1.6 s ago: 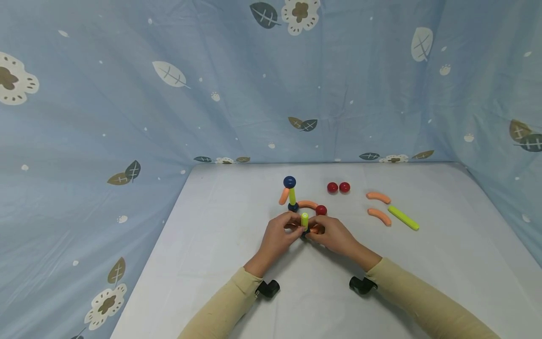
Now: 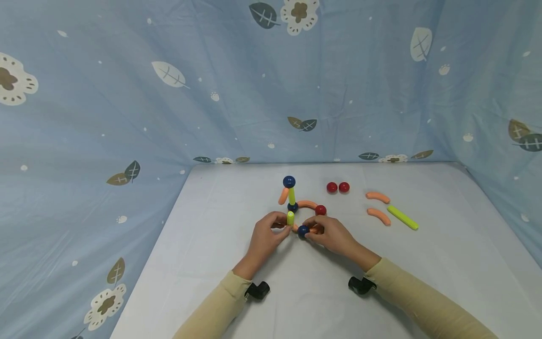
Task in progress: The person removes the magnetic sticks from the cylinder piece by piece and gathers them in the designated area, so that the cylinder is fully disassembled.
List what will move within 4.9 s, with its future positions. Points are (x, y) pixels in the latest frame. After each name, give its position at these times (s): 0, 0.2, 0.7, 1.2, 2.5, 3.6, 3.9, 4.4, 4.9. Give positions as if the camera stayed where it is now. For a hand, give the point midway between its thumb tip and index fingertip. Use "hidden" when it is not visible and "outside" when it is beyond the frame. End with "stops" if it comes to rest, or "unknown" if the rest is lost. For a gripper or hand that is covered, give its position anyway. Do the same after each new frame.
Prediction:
lime green straight stick: (290, 219) (283, 218) (266, 215) (255, 214) (243, 215) stops
left hand: (289, 225) (282, 224) (264, 221) (252, 215) (241, 216) (246, 212) (248, 211) (257, 208) (268, 202)

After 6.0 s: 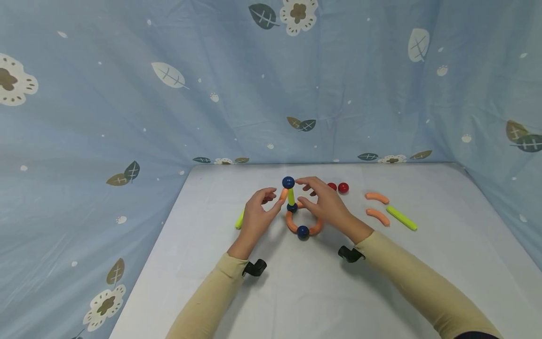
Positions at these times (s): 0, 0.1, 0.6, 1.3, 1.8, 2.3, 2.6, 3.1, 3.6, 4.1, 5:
orange curved stick: (284, 195) (284, 195) (284, 195) (280, 194) (280, 194) (280, 194) (279, 194) (275, 195) (265, 202) (248, 207) (224, 214)
left hand: (278, 196) (278, 196) (279, 196) (279, 196) (279, 195) (279, 195) (278, 195) (275, 196) (264, 204) (245, 210) (222, 215)
right hand: (296, 192) (293, 189) (287, 185) stops

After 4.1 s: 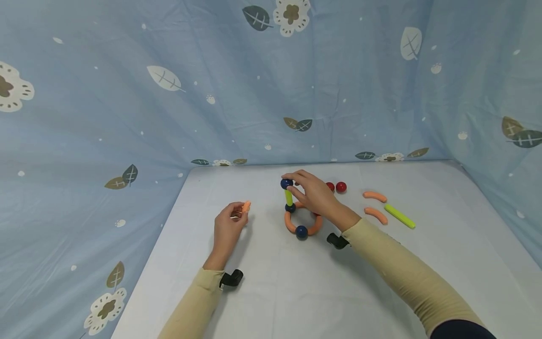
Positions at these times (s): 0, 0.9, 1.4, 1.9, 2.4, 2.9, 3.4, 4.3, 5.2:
orange curved stick: (246, 208) (223, 215) (221, 220) stops
left hand: (243, 210) (220, 216) (217, 218) (217, 220) (217, 216) (219, 212) (233, 211) (267, 206) (286, 196)

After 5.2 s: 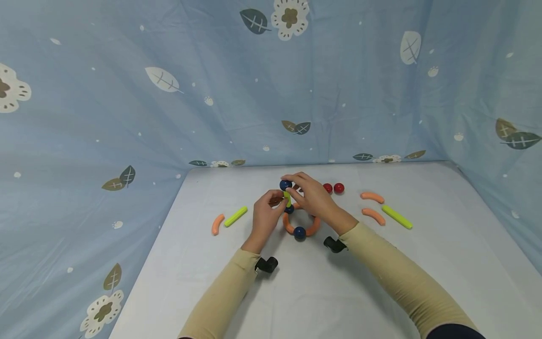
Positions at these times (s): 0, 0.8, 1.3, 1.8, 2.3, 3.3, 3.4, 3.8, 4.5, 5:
dark blue ball: (285, 185) (286, 185) (291, 185) (316, 181) (340, 175) (350, 184) stops
right hand: (282, 186) (283, 186) (289, 185) (314, 180) (339, 176) (350, 185) (350, 185) (350, 184) (349, 189) (338, 199)

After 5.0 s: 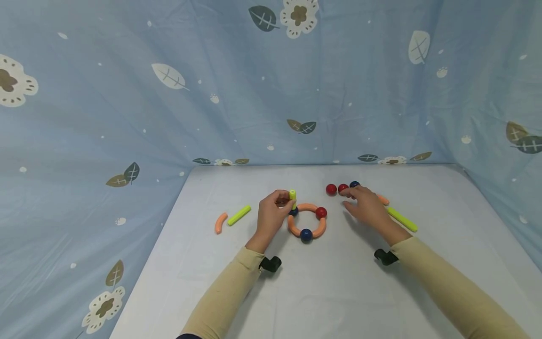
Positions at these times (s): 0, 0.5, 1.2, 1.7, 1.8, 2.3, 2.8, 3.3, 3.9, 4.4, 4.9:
lime green straight stick: (293, 199) (297, 205) (299, 208) (298, 208) (298, 208) (298, 208) (298, 209) (296, 208) (279, 202) (269, 199) (261, 196)
left hand: (292, 199) (296, 206) (298, 209) (298, 210) (297, 211) (297, 212) (296, 213) (294, 211) (277, 206) (266, 201) (258, 196)
right hand: (342, 200) (328, 209) (309, 220) (302, 221) (301, 221) (298, 222) stops

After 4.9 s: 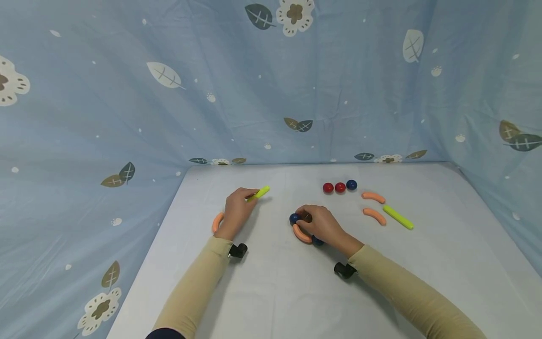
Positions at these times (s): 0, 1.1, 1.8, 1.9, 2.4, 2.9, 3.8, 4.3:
left hand: (255, 195) (246, 196) (245, 195) (245, 194) (257, 197) (271, 208) (292, 224) (302, 227)
right hand: (294, 221) (294, 221) (295, 221) (295, 221) (296, 221) (299, 222) (315, 233) (315, 241)

